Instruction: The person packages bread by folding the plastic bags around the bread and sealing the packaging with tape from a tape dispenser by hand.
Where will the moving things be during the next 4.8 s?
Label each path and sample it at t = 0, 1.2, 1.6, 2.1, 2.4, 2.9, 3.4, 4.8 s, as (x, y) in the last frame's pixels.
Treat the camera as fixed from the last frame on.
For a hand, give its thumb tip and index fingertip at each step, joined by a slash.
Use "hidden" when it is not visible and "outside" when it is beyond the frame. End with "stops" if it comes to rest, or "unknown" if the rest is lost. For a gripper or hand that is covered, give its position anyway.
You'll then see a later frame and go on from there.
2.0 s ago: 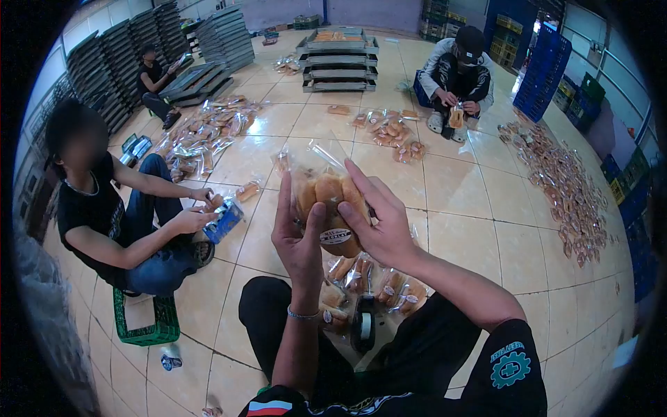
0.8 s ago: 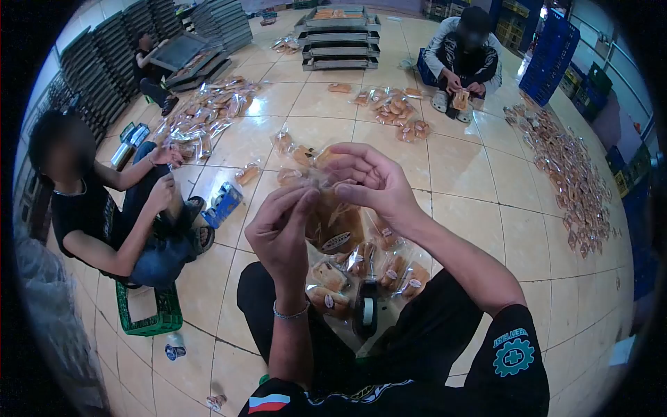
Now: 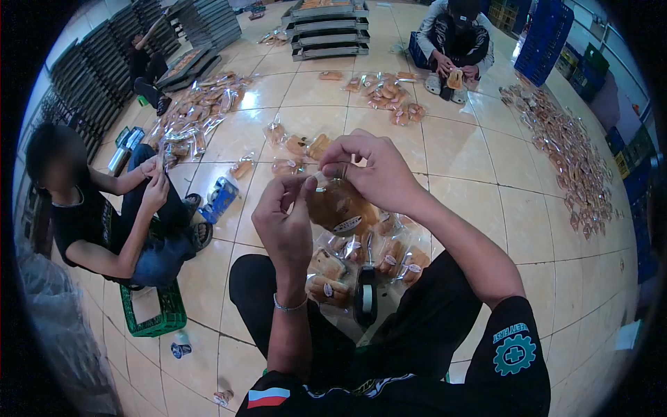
bread in clear plastic bag: (341, 207) (356, 220) (353, 218) (342, 200) (330, 200) (317, 204) (324, 220) hidden
left hand: (309, 177)/(305, 173) (323, 190)/(333, 193) (325, 188)/(324, 184) (343, 201)/(334, 177) (336, 200)/(319, 174) (322, 200)/(309, 179) (326, 212)/(321, 188) (328, 230)/(307, 179)
right hand: (336, 166)/(330, 160) (346, 183)/(361, 196) (352, 209)/(345, 188) (379, 252)/(383, 252) (365, 279)/(367, 281) (367, 256)/(367, 256) (347, 198)/(347, 180) (452, 228)/(457, 227)

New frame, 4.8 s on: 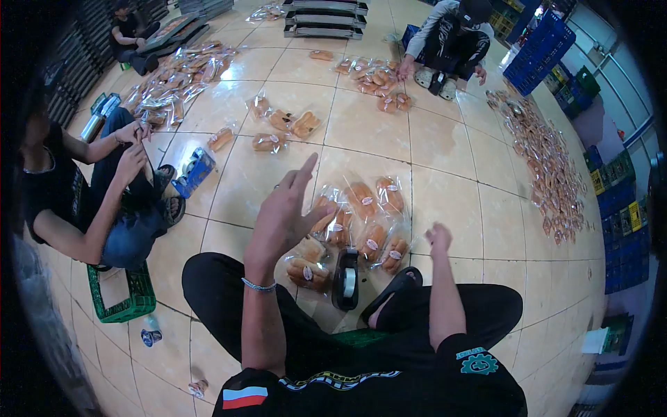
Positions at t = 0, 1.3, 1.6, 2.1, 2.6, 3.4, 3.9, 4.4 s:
bread in clear plastic bag: (372, 240) (354, 225) (355, 199) (337, 194) (339, 194) (345, 211) (348, 222) (359, 234)
left hand: (329, 208)/(312, 151) (339, 179)/(316, 135) (367, 207)/(346, 152) (342, 174)/(308, 139) (329, 171)/(302, 136) (331, 185)/(332, 177) (327, 186)/(329, 179) (337, 197)/(336, 198)
right hand: (433, 218)/(437, 217) (367, 206)/(366, 201) (377, 188)/(376, 184) (340, 184)/(369, 138) (353, 178)/(370, 138) (364, 184)/(353, 176) (369, 184)/(359, 176) (367, 186)/(372, 183)

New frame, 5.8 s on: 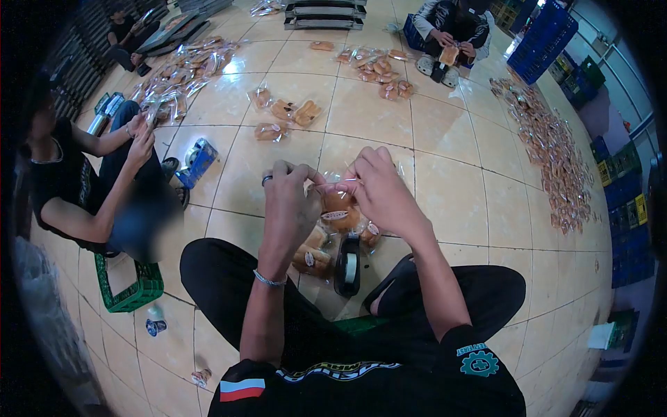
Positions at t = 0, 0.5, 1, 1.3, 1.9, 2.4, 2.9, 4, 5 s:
bread in clear plastic bag: (338, 206) (341, 215) (344, 197) (325, 183) (319, 176) (316, 179) (310, 181) (326, 185) hidden
left hand: (314, 184)/(309, 178) (328, 180)/(329, 184) (347, 194)/(340, 170) (337, 188)/(321, 155) (326, 170)/(307, 144) (320, 169)/(304, 147) (318, 175)/(304, 152) (320, 189)/(323, 163) (321, 188)/(307, 138)
right hand: (348, 184)/(352, 176) (343, 181)/(349, 188) (350, 191)/(352, 166) (362, 213)/(365, 213) (348, 251)/(353, 251) (347, 246)/(349, 240) (344, 223)/(345, 221) (337, 167)/(339, 156) (432, 198)/(431, 203)

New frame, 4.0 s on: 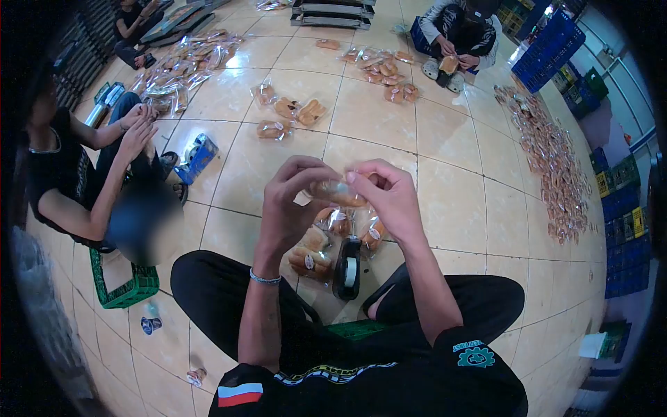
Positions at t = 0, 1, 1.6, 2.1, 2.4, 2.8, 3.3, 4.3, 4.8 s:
bread in clear plastic bag: (374, 231) (374, 231) (360, 180) (374, 202) (381, 192) (358, 203) (340, 198) (357, 231) (358, 231)
left hand: (330, 197)/(335, 172) (331, 197)/(319, 144) (346, 184)/(321, 154) (366, 207)/(357, 162) (347, 171)/(326, 139) (364, 190)/(354, 159) (333, 167)/(291, 129) (334, 185)/(336, 174) (342, 191)/(338, 189)
right hand: (349, 176)/(351, 164) (435, 206)/(433, 210) (369, 199)/(367, 176) (379, 182)/(385, 181) (379, 192)/(379, 190) (381, 162)/(392, 136) (342, 181)/(376, 140) (362, 184)/(354, 186) (360, 179)/(363, 169)

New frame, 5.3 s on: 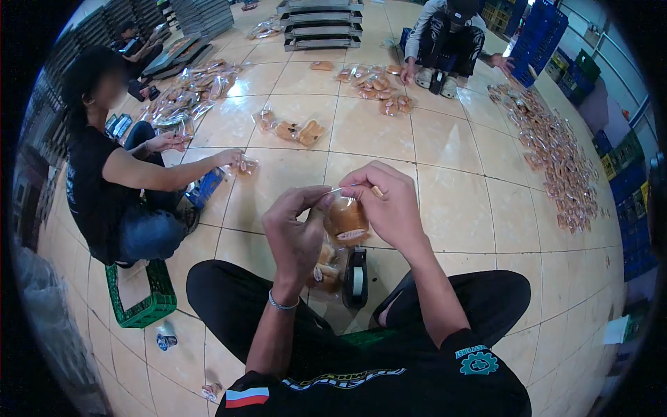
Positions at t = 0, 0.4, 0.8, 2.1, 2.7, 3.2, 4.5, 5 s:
bread in clear plastic bag: (346, 218) (341, 228) (341, 224) (349, 214) (313, 184) (285, 186) (333, 215) (368, 230)
left hand: (327, 194)/(325, 186) (331, 198)/(325, 195) (334, 199)/(328, 193) (352, 216)/(345, 190) (325, 189)/(306, 165) (290, 179)/(270, 164) (323, 225)/(327, 201) (318, 209)/(300, 157)
right hand: (349, 187)/(349, 184) (342, 202)/(343, 197) (356, 192)/(352, 185) (357, 202)/(358, 182) (355, 263)/(357, 263) (357, 234)/(358, 234) (336, 202)/(333, 190) (379, 210)/(378, 208)

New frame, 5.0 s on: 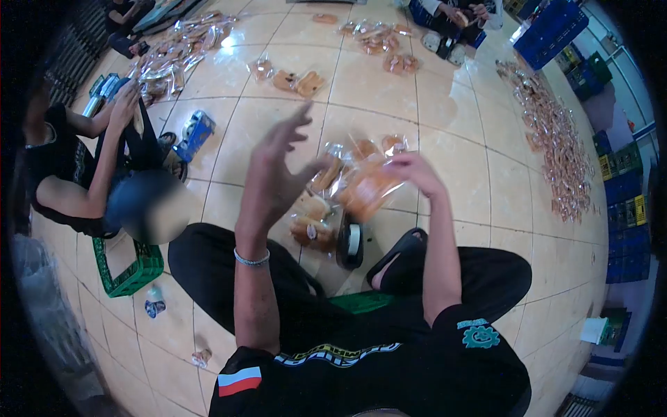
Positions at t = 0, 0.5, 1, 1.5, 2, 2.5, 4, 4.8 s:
bread in clear plastic bag: (313, 232) (313, 232) (293, 173) (307, 161) (373, 151) (344, 162) (347, 163) (350, 187)
left hand: (325, 161)/(310, 100) (275, 122)/(267, 101) (253, 127)/(215, 115) (335, 169)/(304, 118) (308, 137)/(273, 109) (352, 153)/(341, 130) (320, 128)/(322, 121) (331, 142)/(326, 135)
right hand: (384, 167)/(382, 165) (322, 220)/(323, 208) (297, 194)/(298, 178) (322, 153)/(322, 114) (370, 164)/(377, 161) (365, 123)/(374, 94) (345, 129)/(341, 114) (351, 133)/(351, 126)

